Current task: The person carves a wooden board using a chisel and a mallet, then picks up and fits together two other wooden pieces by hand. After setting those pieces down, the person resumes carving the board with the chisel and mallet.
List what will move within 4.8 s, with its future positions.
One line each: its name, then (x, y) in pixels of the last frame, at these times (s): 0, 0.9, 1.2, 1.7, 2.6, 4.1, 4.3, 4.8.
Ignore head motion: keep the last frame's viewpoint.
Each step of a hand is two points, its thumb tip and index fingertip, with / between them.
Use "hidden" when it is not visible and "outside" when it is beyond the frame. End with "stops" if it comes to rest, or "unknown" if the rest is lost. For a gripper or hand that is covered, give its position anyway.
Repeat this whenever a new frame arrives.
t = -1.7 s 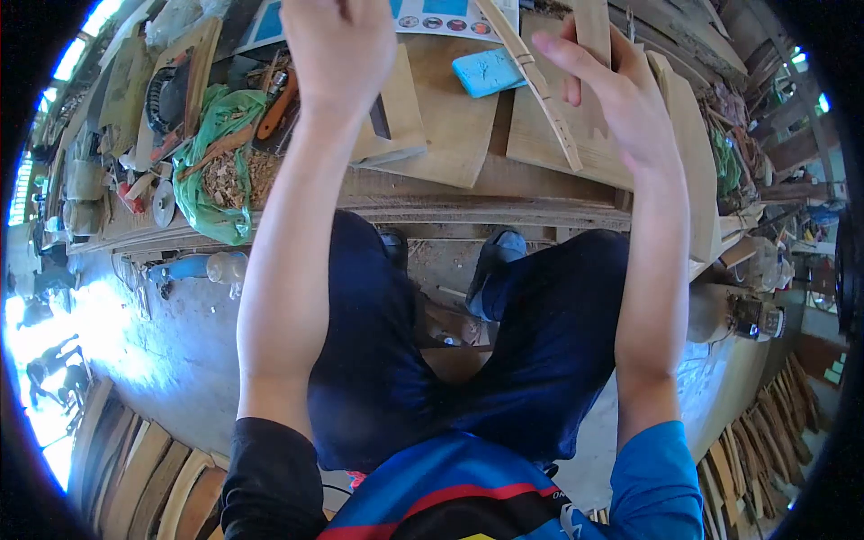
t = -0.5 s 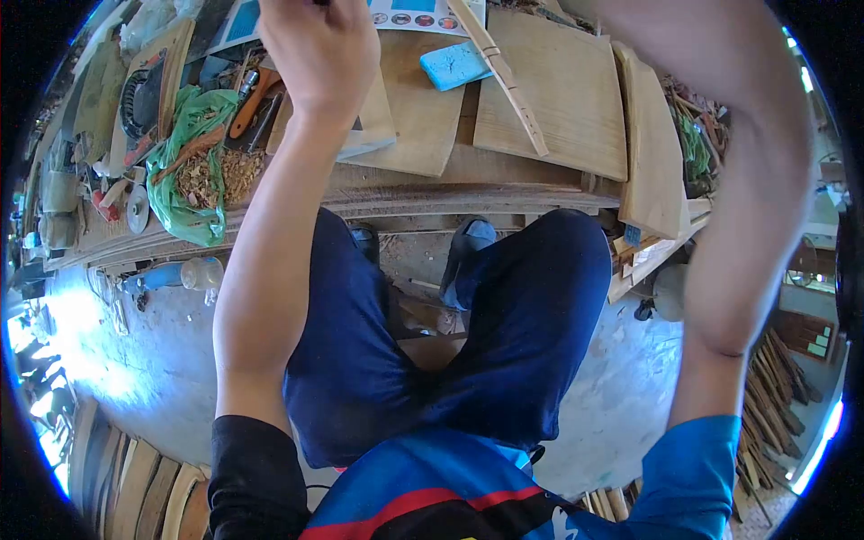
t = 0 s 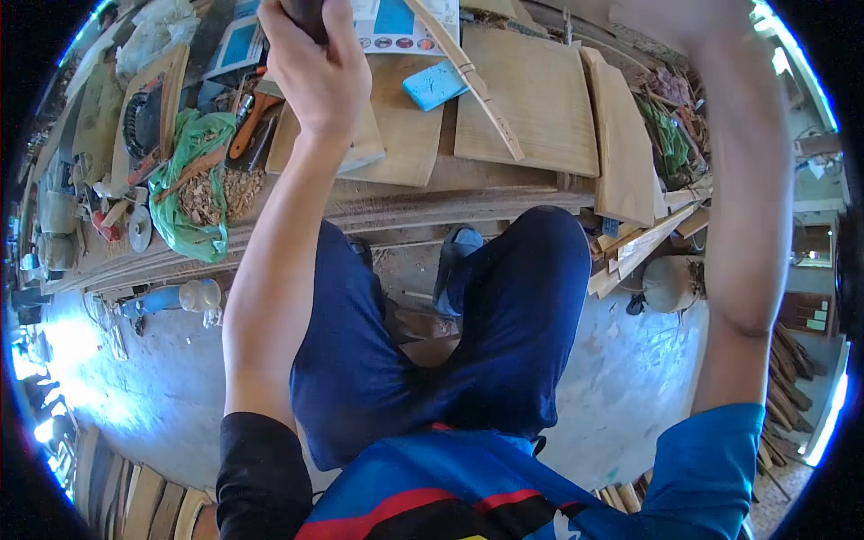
chisel with dark wooden handle: (311, 27) (295, 29) (267, 44) (302, 28) (326, 30) (322, 67) stops
pale wooden block used as a mallet: hidden outside (484, 25) (485, 64) (480, 68) (482, 98) stops
left hand: outside outside (234, 7)/(237, 6) outside outside outside stops
right hand: outside outside (466, 28)/(461, 38) (460, 36)/(452, 42) (452, 45)/(445, 46) (464, 48)/(449, 51) (470, 47)/(451, 51) (471, 47)/(453, 47)

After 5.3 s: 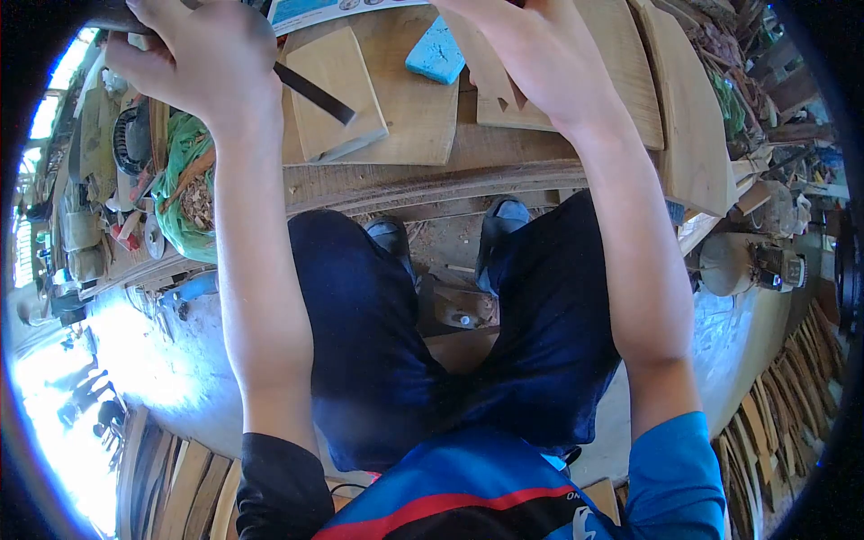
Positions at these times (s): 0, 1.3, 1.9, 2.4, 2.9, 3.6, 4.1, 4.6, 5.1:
chisel with dark wooden handle: (263, 57) (198, 17) (177, 27) (192, 21) (188, 29) (136, 71) (185, 42) (193, 39) (182, 72)
pale wooden block used as a mallet: (479, 47) outside hidden hidden hidden outside outside outside outside
left hand: outside/(149, 9) outside/(151, 7) outside outside outside (120, 34)/(124, 43) outside/(136, 7) (126, 15)/outside (101, 60)/(165, 32)

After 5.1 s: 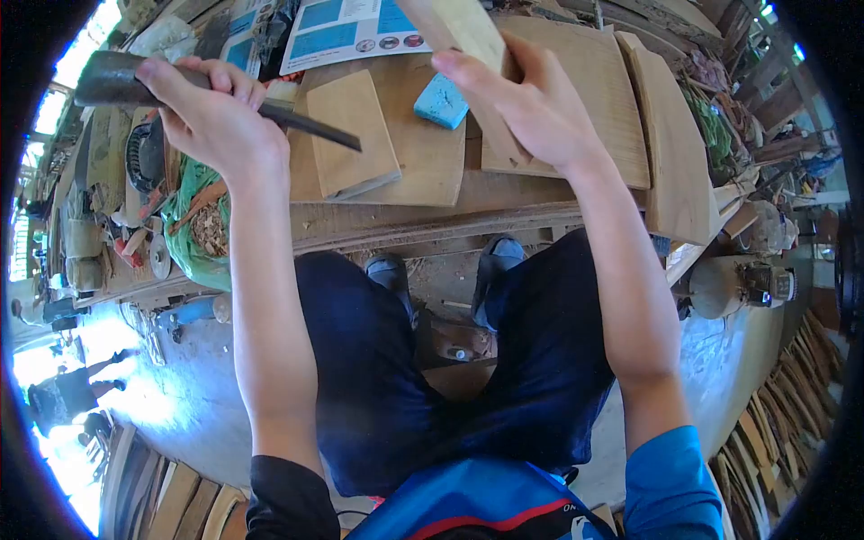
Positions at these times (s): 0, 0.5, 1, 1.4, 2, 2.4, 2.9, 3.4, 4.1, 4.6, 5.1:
chisel with dark wooden handle: (223, 103) (235, 101) (242, 104) (246, 103) (242, 102) (241, 103) (217, 89) (199, 79) (200, 91) (212, 103) (236, 99)
pale wooden block used as a mallet: (466, 40) (461, 36) (457, 36) (458, 36) (458, 37) (450, 40) outside hidden hidden (491, 8) (497, 43)
left hand: (142, 71)/(206, 57) (142, 70)/(209, 55) (139, 78)/(209, 61) (140, 73)/(211, 58) (131, 82)/(212, 66) (131, 81)/(213, 63) (141, 71)/(222, 67) (182, 48)/(247, 70) (176, 58)/(234, 84) (130, 100)/(183, 85) (151, 83)/(210, 76)
right hand: (436, 68)/(459, 56) (437, 71)/(462, 51) (436, 75)/(458, 54) (440, 78)/(459, 58) (439, 82)/(457, 63) (430, 84)/(452, 59) outside unknown

